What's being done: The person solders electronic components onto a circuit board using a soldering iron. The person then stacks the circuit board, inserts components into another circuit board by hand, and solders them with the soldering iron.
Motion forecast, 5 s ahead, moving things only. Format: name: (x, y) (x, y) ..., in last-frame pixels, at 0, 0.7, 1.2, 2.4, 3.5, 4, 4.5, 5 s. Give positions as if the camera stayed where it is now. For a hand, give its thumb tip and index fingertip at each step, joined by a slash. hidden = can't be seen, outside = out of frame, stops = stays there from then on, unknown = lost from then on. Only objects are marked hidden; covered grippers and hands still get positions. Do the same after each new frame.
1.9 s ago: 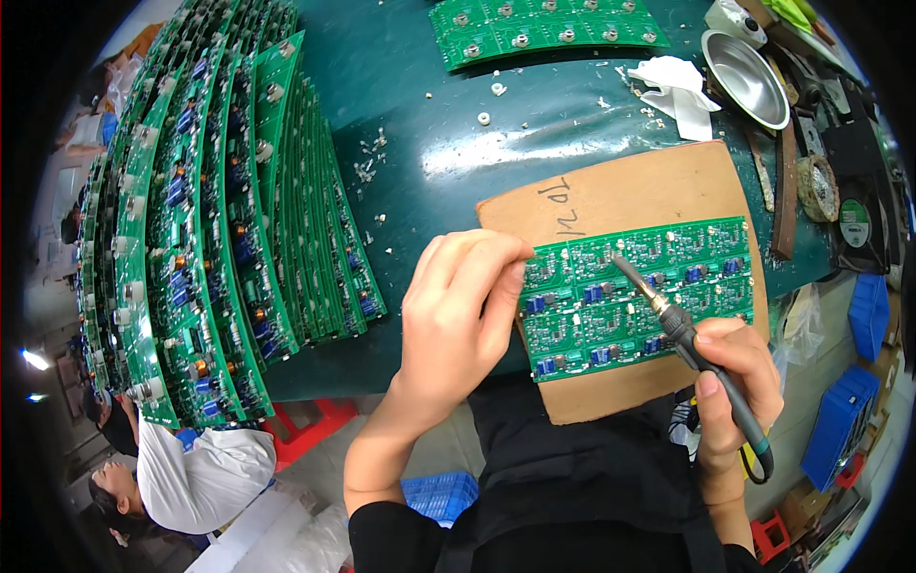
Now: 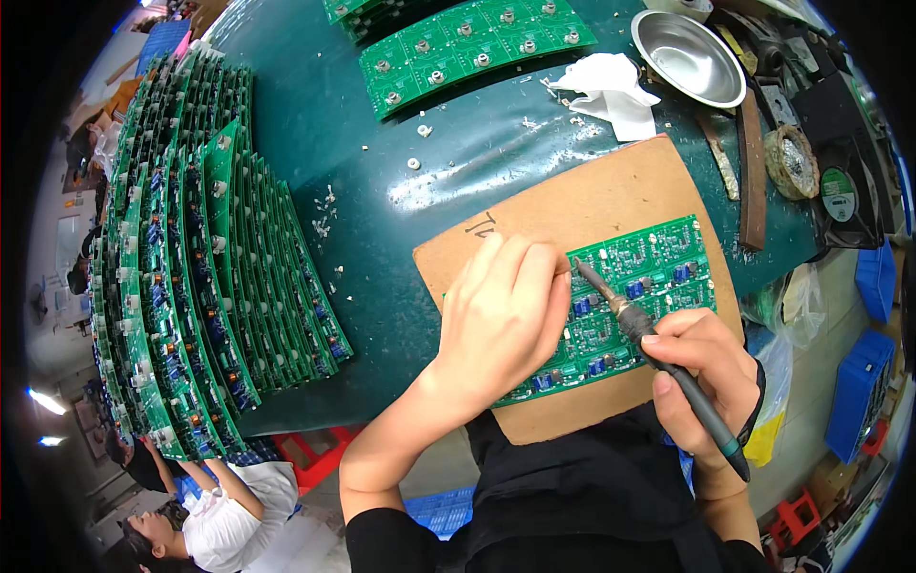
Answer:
soldering iron: (647, 337) (712, 323) (711, 323) (743, 302) (574, 434) (548, 432) (578, 427) (608, 418)
left hand: (552, 277)/(554, 267) (548, 281)/(557, 268) (594, 267)/(601, 254) (652, 241)/(661, 236) (467, 356)/(466, 356) (477, 351)/(476, 352) (477, 355)/(479, 352) (517, 345)/(521, 341)
right hand: (662, 374)/(657, 341) (730, 364)/(731, 328) (724, 358)/(725, 323) (757, 334)/(752, 306) (596, 463)/(596, 438) (562, 453)/(551, 433) (596, 454)/(594, 429) (619, 444)/(623, 417)

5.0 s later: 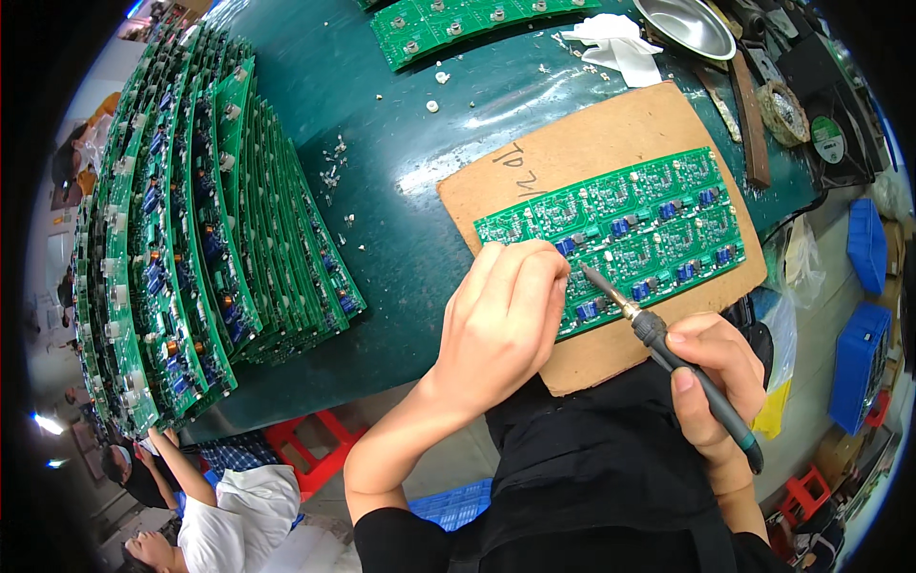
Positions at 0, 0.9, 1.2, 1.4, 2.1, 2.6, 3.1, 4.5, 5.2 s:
soldering iron: (660, 344) (718, 329) (704, 322) (703, 317) (754, 308) (745, 299) (785, 286) (828, 188) (779, 273)
left hand: (551, 280)/(559, 269) (574, 276)/(579, 262) (599, 258)/(608, 248) (603, 254)/(612, 248) (626, 256)/(637, 238) (647, 243)/(661, 235) (654, 235)/(669, 225) (687, 226)/(699, 210) (698, 209)/(704, 200)
right hand: (675, 372)/(677, 338) (735, 358)/(734, 326) (715, 348)/(715, 317) (716, 350)/(714, 315) (773, 339)/(768, 306) (757, 328)/(755, 296) (802, 316)/(793, 289) (828, 218)/(826, 194) (791, 291)/(783, 270)

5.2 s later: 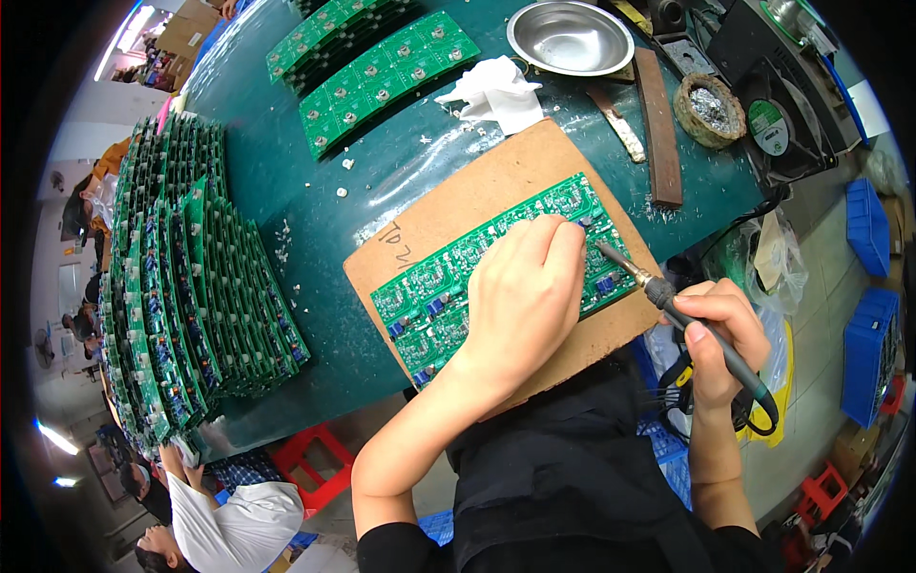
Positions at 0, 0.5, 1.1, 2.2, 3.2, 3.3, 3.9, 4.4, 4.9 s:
soldering iron: (676, 308) (745, 178) (542, 8) outside (699, 115) (686, 152) (699, 224) (701, 325) (690, 335)
small white plastic spacer: (341, 192) (341, 192) (341, 192) (341, 192) (353, 335) (379, 332) (448, 372) (534, 417) (570, 409)
left hand: (575, 251)/(576, 242) (572, 251)/(573, 246) (284, 548)/(286, 543) (358, 205)/(341, 190) (350, 331)/(353, 326) (369, 332)/(370, 329) (385, 367)/(377, 363) (530, 429)/(528, 397) (562, 416)/(566, 388)
right hand: (690, 327)/(684, 303) (749, 196)/(748, 168) (536, 106)/(538, 85) outside (656, 181)/(663, 174) (654, 210)/(657, 201) (662, 254)/(689, 253) (598, 406)/(655, 409) (587, 420)/(634, 414)

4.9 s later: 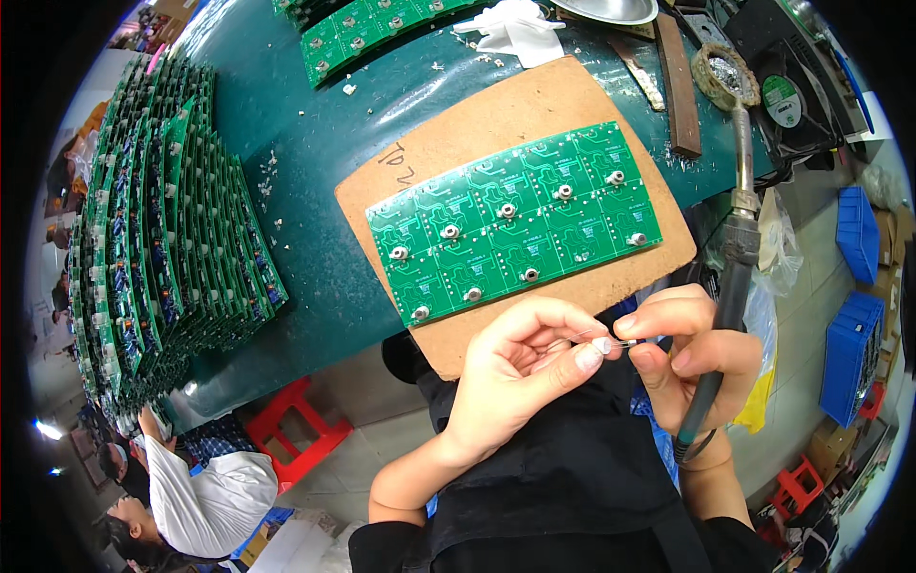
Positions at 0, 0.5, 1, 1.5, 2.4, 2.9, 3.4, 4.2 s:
soldering iron: (737, 258) (703, 265) (673, 180) (662, 198) (662, 220) (663, 220) (661, 214) (671, 189)
green circuit board panel: (518, 225) (518, 225) (518, 225) (510, 229) (514, 231) (512, 233) (512, 228) (522, 206)
thin solder wire: hidden hidden hidden hidden (556, 279) (557, 279) (549, 281) (492, 358)
small white plastic spacer: (603, 345) (599, 341) (603, 252) (594, 245) (589, 247) (586, 250) (587, 245) hidden
small metal component with wire leads: (627, 344) (615, 299) (603, 264) (593, 235) hidden hidden (596, 237) hidden
left hand: (590, 356)/(593, 325) (592, 350)/(585, 322) (547, 316)/(563, 301) (534, 270)/(541, 255) (537, 267)/(540, 254) (535, 265)/(538, 253) (531, 265)/(535, 254) (543, 231)/(599, 195)
right hand: (625, 357)/(680, 347) (615, 359)/(649, 352) (612, 249)/(632, 238) (605, 238)/(623, 223) (598, 237)/(616, 224) (596, 239)/(614, 234) (602, 246)/(619, 228) (626, 222)/(633, 213)

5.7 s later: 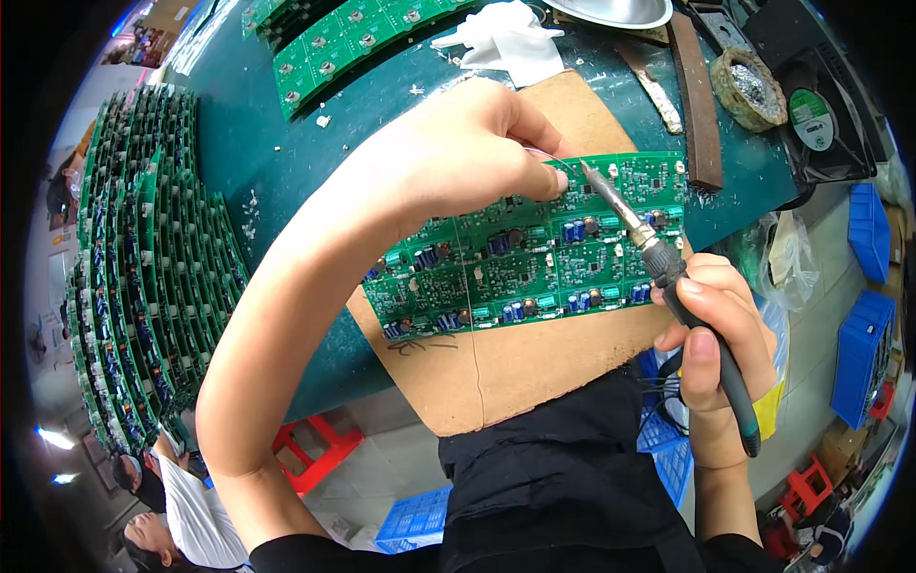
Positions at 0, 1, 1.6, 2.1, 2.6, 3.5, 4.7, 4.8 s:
soldering iron: (673, 279) (670, 274) (692, 295) (674, 290) (676, 289) (677, 295) (676, 304) (674, 305)
right hand: (690, 321)/(682, 278) (694, 316)/(684, 270) (709, 345)/(706, 295) (691, 335)/(681, 291) (694, 337)/(685, 294) (693, 342)/(685, 299) (690, 344)/(686, 303) (689, 346)/(685, 307)

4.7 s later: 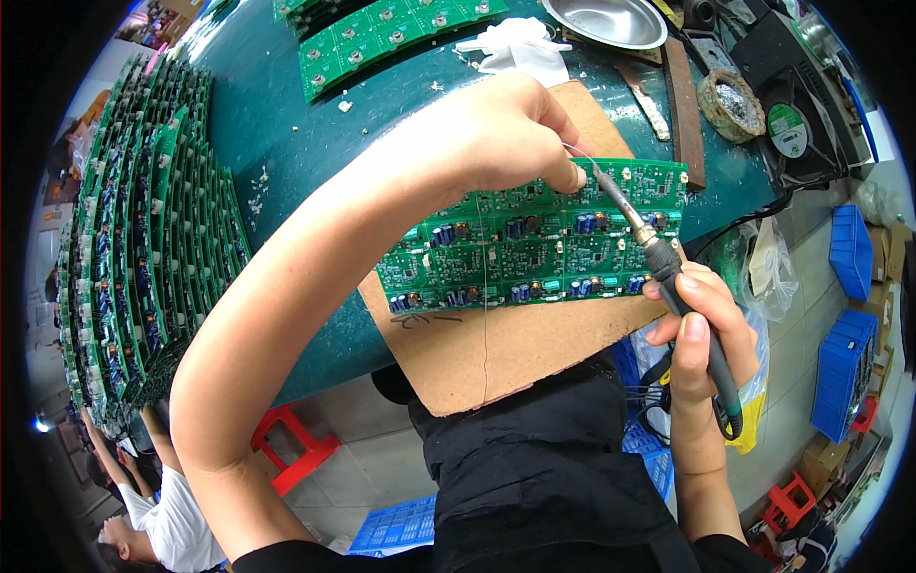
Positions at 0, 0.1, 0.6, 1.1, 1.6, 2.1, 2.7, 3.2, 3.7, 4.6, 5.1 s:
soldering iron: (670, 276) (669, 277) (682, 272) (715, 270) (725, 263) (733, 249) (740, 226) (827, 214) (729, 263) (728, 228) (684, 183)
green circuit board panel: (532, 235) (533, 235) (532, 235) (537, 240) (543, 246) (544, 247) (540, 245) (562, 280) (542, 303) (517, 275) (493, 279)
thin solder wire: (484, 255) (484, 255) (483, 255) (484, 260) (487, 265) (486, 267) (484, 266) (494, 386) (576, 385) (407, 350) (344, 333)
small white plastic spacer: hidden hidden hidden hidden hidden hidden hidden (620, 237) (592, 330) (578, 282) hidden
left hand: (566, 181)/(566, 157) (566, 181)/(566, 157) (567, 180)/(567, 158) (569, 188)/(571, 162) (572, 194)/(577, 167) (573, 194)/(575, 169) (572, 193)/(578, 172) (583, 263)/(601, 207) (536, 345)/(589, 317) (354, 320)/(331, 290) (365, 262)/(357, 222)
right hand: (684, 313)/(679, 274) (683, 314)/(679, 276) (699, 315)/(692, 275) (743, 308)/(730, 264) (765, 301)/(742, 249) (778, 286)/(746, 232) (794, 262)/(751, 209) (819, 322)/(805, 231) (672, 327)/(698, 305) (671, 279)/(705, 263) (642, 215)/(666, 216)

